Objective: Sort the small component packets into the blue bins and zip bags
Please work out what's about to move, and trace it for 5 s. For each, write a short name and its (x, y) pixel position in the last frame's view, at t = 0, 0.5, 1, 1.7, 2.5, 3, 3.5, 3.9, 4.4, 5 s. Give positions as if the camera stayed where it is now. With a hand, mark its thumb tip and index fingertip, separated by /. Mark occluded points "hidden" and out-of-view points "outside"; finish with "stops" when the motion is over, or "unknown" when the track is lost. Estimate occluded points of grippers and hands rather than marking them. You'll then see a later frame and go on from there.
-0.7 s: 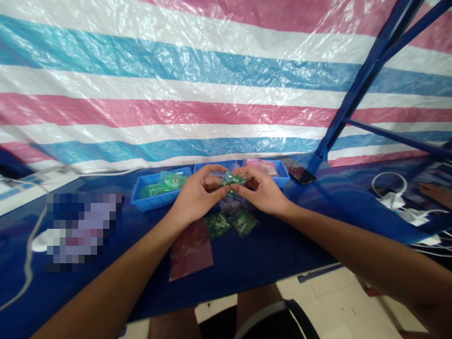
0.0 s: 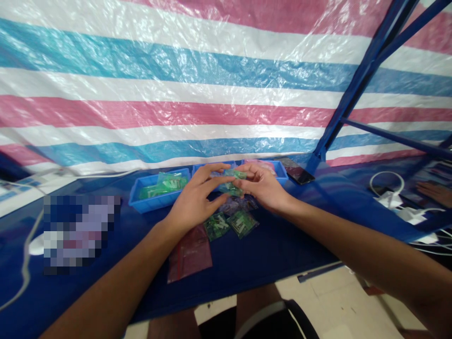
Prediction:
green circuit board packet: (215, 227) (215, 227) (215, 227) (215, 227) (213, 228) (220, 208) (231, 186) (226, 183) (233, 185) (232, 181)
left hand: (229, 194)/(236, 179) (227, 184)/(225, 167) (225, 187)/(230, 167) unknown
right hand: (233, 183)/(235, 174) (231, 187)/(234, 177) (239, 170)/(238, 186) (228, 203)/(227, 198) (223, 239)/(220, 233) (229, 208)/(228, 208) (236, 177)/(240, 179) (233, 181)/(231, 180) (235, 177)/(236, 182) (235, 175)/(243, 191)

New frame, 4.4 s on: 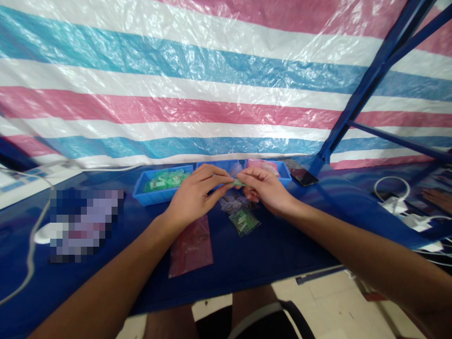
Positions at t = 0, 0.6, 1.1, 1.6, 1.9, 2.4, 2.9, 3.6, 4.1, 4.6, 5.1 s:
green circuit board packet: (237, 183) (236, 179) (209, 168) hidden hidden hidden hidden hidden hidden hidden hidden
green circuit board packet: (244, 221) (244, 221) (244, 221) (244, 221) (243, 221) (243, 222) (239, 195) (236, 187) (236, 185) stops
left hand: (230, 189)/(237, 182) (231, 189)/(235, 180) (204, 171)/(210, 163) (181, 170)/(184, 165) (197, 172)/(208, 169) (217, 186)/(228, 188) (217, 187)/(232, 184) (229, 185)/(232, 172) (228, 187)/(236, 182) (235, 195)/(237, 177) (229, 183)/(231, 171)
right hand: (239, 175)/(239, 180) (239, 173)/(246, 189) (236, 177)/(238, 180) (231, 194)/(233, 192) (241, 248)/(228, 219) (248, 241)/(234, 220) (237, 203)/(234, 197) (235, 188)/(235, 181) (239, 178)/(236, 180) (238, 177)/(239, 172) (237, 178)/(241, 187)

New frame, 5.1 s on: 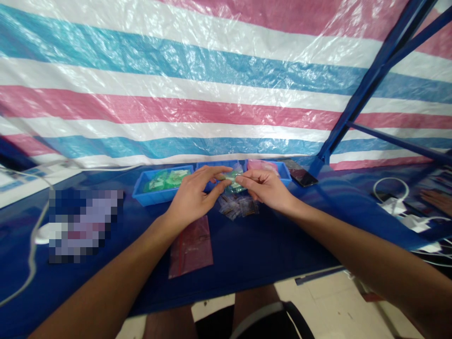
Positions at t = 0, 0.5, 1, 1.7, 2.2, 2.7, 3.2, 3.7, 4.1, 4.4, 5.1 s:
pink zip bag: (191, 246) (191, 246) (191, 246) (191, 246) (194, 253) (227, 209) (229, 200) (233, 187) (231, 188) (232, 185) (227, 178)
left hand: (229, 183)/(231, 172) (230, 188)/(235, 182) (231, 185)/(234, 179) (184, 169)/(187, 162) (221, 183)/(228, 180) (219, 176)/(230, 173) (212, 163)/(224, 180) (229, 181)/(225, 168) (230, 182)/(226, 169) (227, 178)/(221, 163) (228, 177)/(226, 177)
right hand: (237, 179)/(241, 188) (241, 171)/(244, 184) (239, 175)/(246, 190) (231, 202)/(228, 199) (214, 281)/(207, 268) (232, 188)/(236, 195) (235, 190)/(234, 186) (246, 167)/(241, 172) (238, 182)/(242, 170) (239, 182)/(242, 177) (243, 175)/(246, 164)

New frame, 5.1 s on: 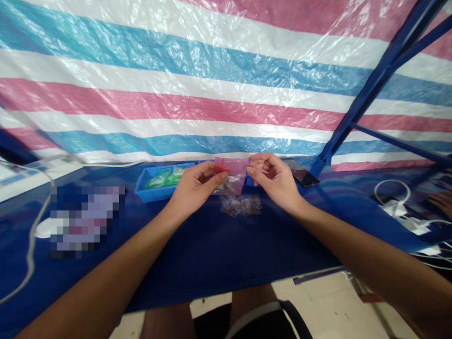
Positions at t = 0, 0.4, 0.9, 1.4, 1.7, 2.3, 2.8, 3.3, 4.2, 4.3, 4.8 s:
pink zip bag: (230, 176) (240, 171) (274, 145) (254, 178) (241, 186) (269, 162) (265, 167) (262, 170) (271, 168) stops
small clear component packet: hidden hidden hidden hidden hidden hidden hidden (234, 210) (234, 175) (235, 176) (235, 179)
left hand: (231, 176)/(228, 175) (233, 181)/(231, 180) (239, 195)/(239, 194) (238, 185)/(234, 167) (239, 185)/(234, 181) (240, 185)/(238, 188) (240, 189)/(238, 192) (248, 219)/(255, 203) (236, 182)/(223, 169) (237, 186)/(225, 168) (235, 190)/(228, 169)
right hand: (247, 173)/(249, 162) (243, 178)/(243, 173) (280, 141)/(284, 138) (261, 172)/(257, 154) (250, 191)/(244, 170) (268, 157)/(267, 151) (262, 164)/(256, 161) (259, 171)/(255, 170) (237, 186)/(238, 175) (237, 186)/(239, 176) (237, 190)/(237, 179)

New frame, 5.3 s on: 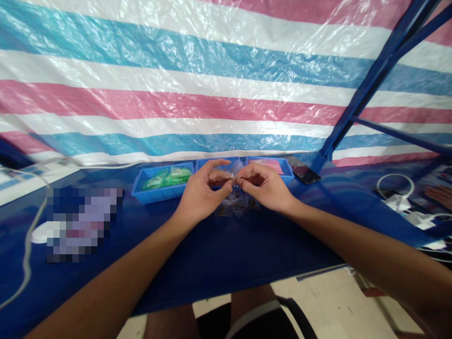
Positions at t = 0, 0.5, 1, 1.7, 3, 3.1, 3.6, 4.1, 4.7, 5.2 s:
small clear component packet: (235, 177) (233, 182) (235, 184) (234, 178) (234, 171) (233, 172) (236, 174) (219, 171) (219, 169) hidden
left hand: (236, 184)/(230, 165) (231, 190)/(237, 169) (231, 189)/(236, 174) (237, 191)/(240, 170) (232, 176)/(230, 172) (232, 175)/(228, 168) (231, 179)/(232, 177) (212, 169)/(217, 165) (212, 172)/(220, 166) (216, 177)/(225, 171)
right hand: (236, 182)/(238, 181) (237, 190)/(239, 187) (237, 193)/(237, 190) (239, 177)/(242, 170) (242, 166)/(240, 171) (238, 172)/(236, 173) (240, 167)/(241, 181) (234, 178)/(233, 188) (231, 188)/(234, 195) (229, 228)/(220, 215)

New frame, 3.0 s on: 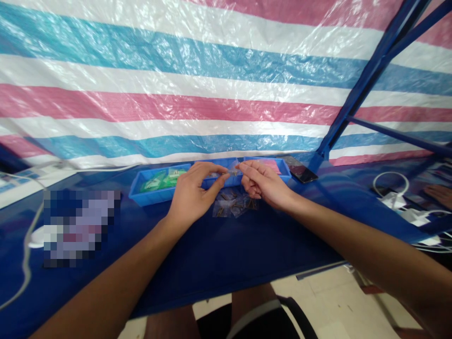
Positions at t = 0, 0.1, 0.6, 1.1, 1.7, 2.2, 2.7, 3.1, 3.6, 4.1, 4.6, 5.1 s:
small clear component packet: (232, 172) (231, 173) (234, 175) (217, 172) (217, 171) hidden hidden hidden hidden hidden hidden hidden
small clear component packet: (222, 207) (222, 207) (222, 207) (222, 207) (222, 207) (222, 208) (229, 195) (232, 184) (233, 184) (232, 183) (231, 183) (223, 171)
left hand: (229, 177)/(227, 173) (230, 176)/(226, 169) (229, 180)/(230, 178) (210, 170)/(215, 167) (210, 174)/(218, 167) (214, 178)/(223, 172) (222, 178)/(232, 174) (232, 186)/(232, 171) (232, 190)/(232, 176) (233, 189)/(230, 173) (236, 181)/(228, 168) (223, 171)/(218, 163)
right hand: (239, 167)/(237, 172) (236, 173)/(234, 174) (237, 168)/(239, 182) (232, 179)/(231, 189) (228, 189)/(232, 196) (227, 229)/(218, 216) (231, 191)/(229, 192) (234, 181)/(233, 178) (233, 189)/(234, 179) (232, 194)/(232, 176) (231, 191)/(231, 177) (232, 203)/(227, 204)

